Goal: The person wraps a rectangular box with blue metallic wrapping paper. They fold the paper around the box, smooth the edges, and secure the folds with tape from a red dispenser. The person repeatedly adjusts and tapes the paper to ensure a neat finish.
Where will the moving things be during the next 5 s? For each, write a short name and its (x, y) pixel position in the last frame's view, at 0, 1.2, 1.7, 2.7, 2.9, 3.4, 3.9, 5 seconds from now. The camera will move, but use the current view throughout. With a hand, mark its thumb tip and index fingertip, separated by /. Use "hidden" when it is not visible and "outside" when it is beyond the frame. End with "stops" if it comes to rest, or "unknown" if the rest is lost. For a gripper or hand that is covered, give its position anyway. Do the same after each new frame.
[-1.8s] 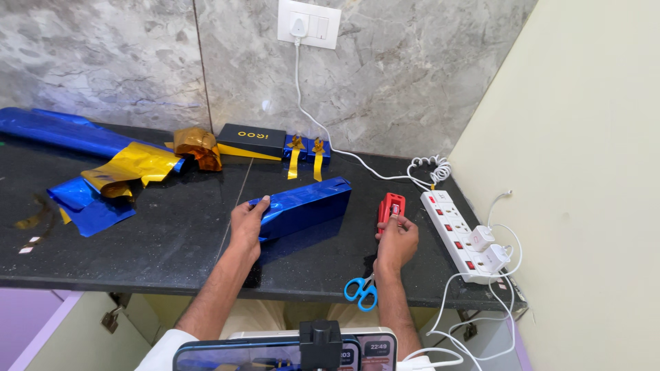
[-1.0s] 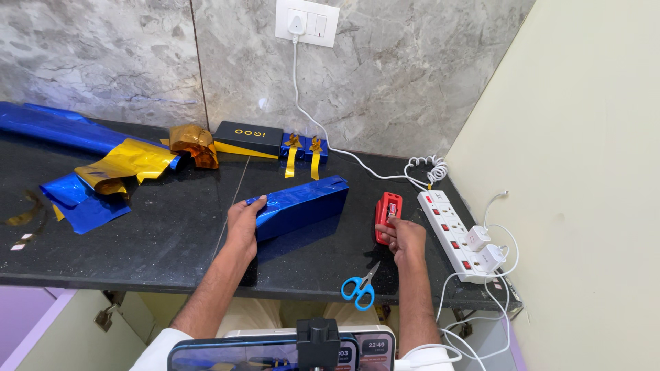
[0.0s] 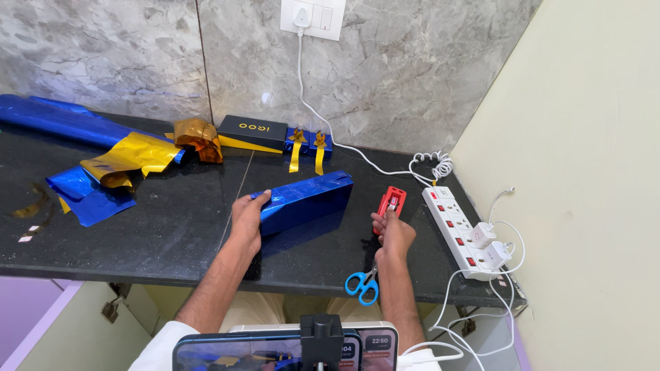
piece of clear tape: hidden (326, 195) (280, 188) (286, 187) (281, 185) (281, 189) stops
right hand: (391, 209)/(382, 213) (330, 193)/(324, 202) (282, 182)/(283, 195) (288, 184)/(289, 195) (284, 177)/(285, 192) (282, 184)/(286, 198) (280, 181)/(287, 201) (278, 187)/(290, 200)

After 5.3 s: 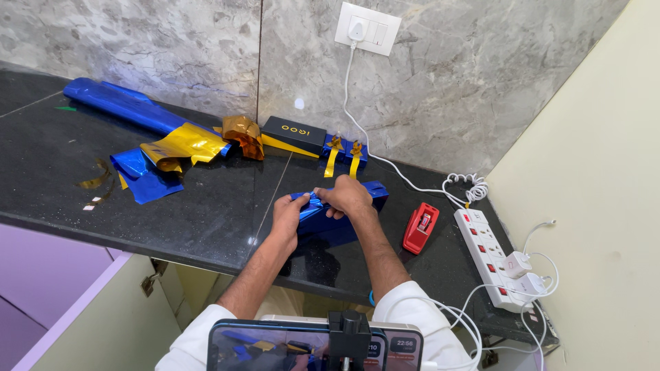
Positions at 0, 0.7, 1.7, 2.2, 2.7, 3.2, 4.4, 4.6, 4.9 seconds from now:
box wrapped in blue metallic paper: (338, 209) (339, 211) (340, 210) (337, 208) (333, 208) (324, 210) (314, 210) stops
left hand: (307, 195)/(309, 199) (308, 197)/(310, 200) (308, 196)/(310, 201) (304, 195)/(303, 205) (291, 191)/(293, 199) (268, 179)/(268, 190) (317, 218)/(325, 175) stops
right hand: (316, 192)/(331, 205) (315, 197)/(339, 219) (323, 200)/(340, 216) (337, 203)/(340, 217) (378, 184)/(373, 200) (385, 194)/(388, 199) (373, 204)/(374, 204) stops

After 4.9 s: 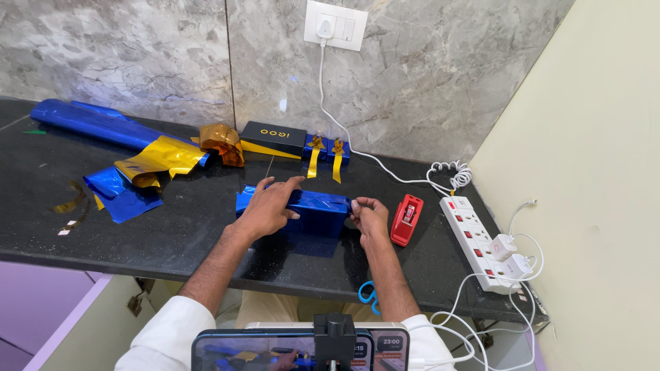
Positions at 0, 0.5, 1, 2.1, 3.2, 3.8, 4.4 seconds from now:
left hand: (296, 217)/(303, 177) (287, 212)/(315, 189) (310, 211)/(320, 192) stops
right hand: (353, 202)/(357, 200) (351, 207)/(355, 205) (327, 211)/(332, 196) (404, 221)/(406, 217) (405, 224)/(416, 222) (403, 228)/(418, 224) (398, 226)/(406, 227)

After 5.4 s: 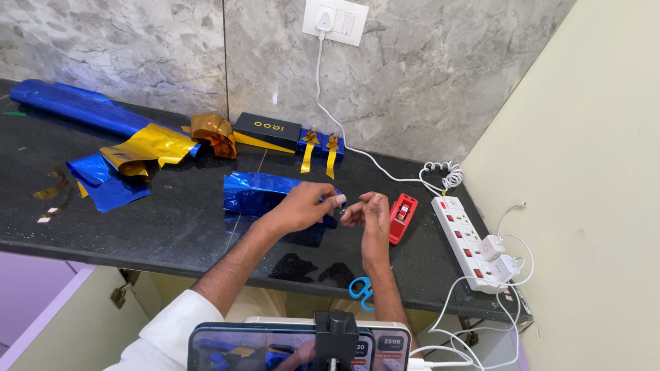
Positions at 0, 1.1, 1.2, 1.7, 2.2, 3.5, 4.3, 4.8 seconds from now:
box wrapped in blue metallic paper: (283, 198) (283, 198) (283, 197) (284, 196) (284, 230) (283, 241) stops
piece of clear tape: (342, 209) (342, 195) (342, 195) (344, 189) (337, 192) (327, 195) stops
left hand: (341, 199)/(336, 204) (341, 193)/(335, 197) (340, 192)/(333, 197) (317, 192)/(318, 180) (312, 200)/(325, 191) (314, 209)/(323, 189) stops
right hand: (377, 196)/(361, 198) (347, 198)/(337, 204) (344, 200)/(338, 207) (350, 194)/(346, 201) (344, 196)/(341, 203) (331, 193)/(333, 197) (327, 198)/(334, 206) (326, 192)/(332, 209)

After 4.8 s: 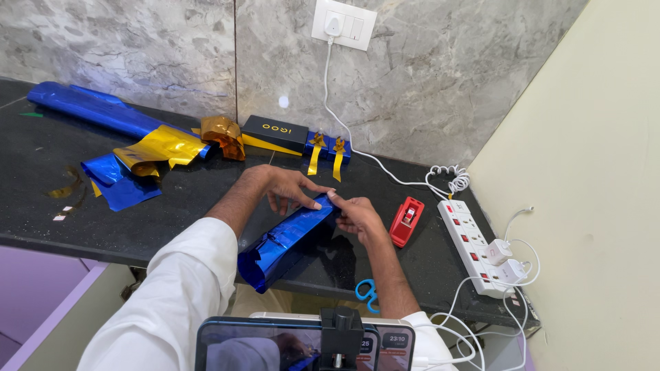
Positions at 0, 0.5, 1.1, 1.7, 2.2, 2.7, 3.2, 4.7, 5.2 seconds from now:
box wrapped in blue metallic paper: (290, 240) (292, 241) (289, 240) (289, 243) (291, 233) (296, 219) (295, 202) (326, 207) (326, 211)
left hand: (321, 210)/(327, 191) (319, 211)/(329, 190) (320, 210)/(331, 189) (319, 211)/(331, 184) (299, 237)/(309, 182) (302, 213)/(314, 169) (318, 220)/(330, 165) (325, 181)/(322, 168) (327, 185)/(335, 164)
right hand: (332, 193)/(337, 210) (326, 194)/(338, 211) (341, 200)/(341, 212) (334, 201)/(335, 210) (336, 197)/(349, 189) (315, 227)/(327, 198) (318, 212)/(330, 175) (346, 192)/(350, 180) (346, 194)/(359, 170)

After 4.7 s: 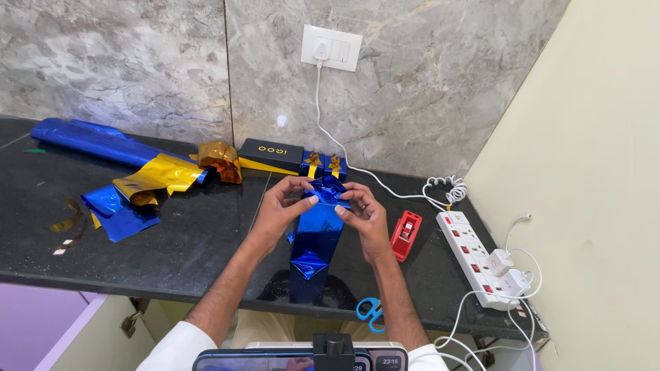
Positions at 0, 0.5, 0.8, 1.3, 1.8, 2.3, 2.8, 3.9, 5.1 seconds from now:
left hand: (315, 201)/(312, 188) (317, 205)/(324, 184) (316, 211)/(326, 197) (314, 207)/(322, 193) (313, 207)/(324, 193) (316, 209)/(322, 188) (314, 214)/(320, 197) (322, 228)/(336, 195) (319, 228)/(334, 194)
right hand: (337, 210)/(341, 199) (336, 213)/(348, 188) (334, 214)/(342, 178) (329, 209)/(326, 188) (338, 208)/(328, 189) (337, 208)/(327, 193) (335, 211)/(330, 197) (387, 218)/(383, 213) (401, 236)/(397, 238)

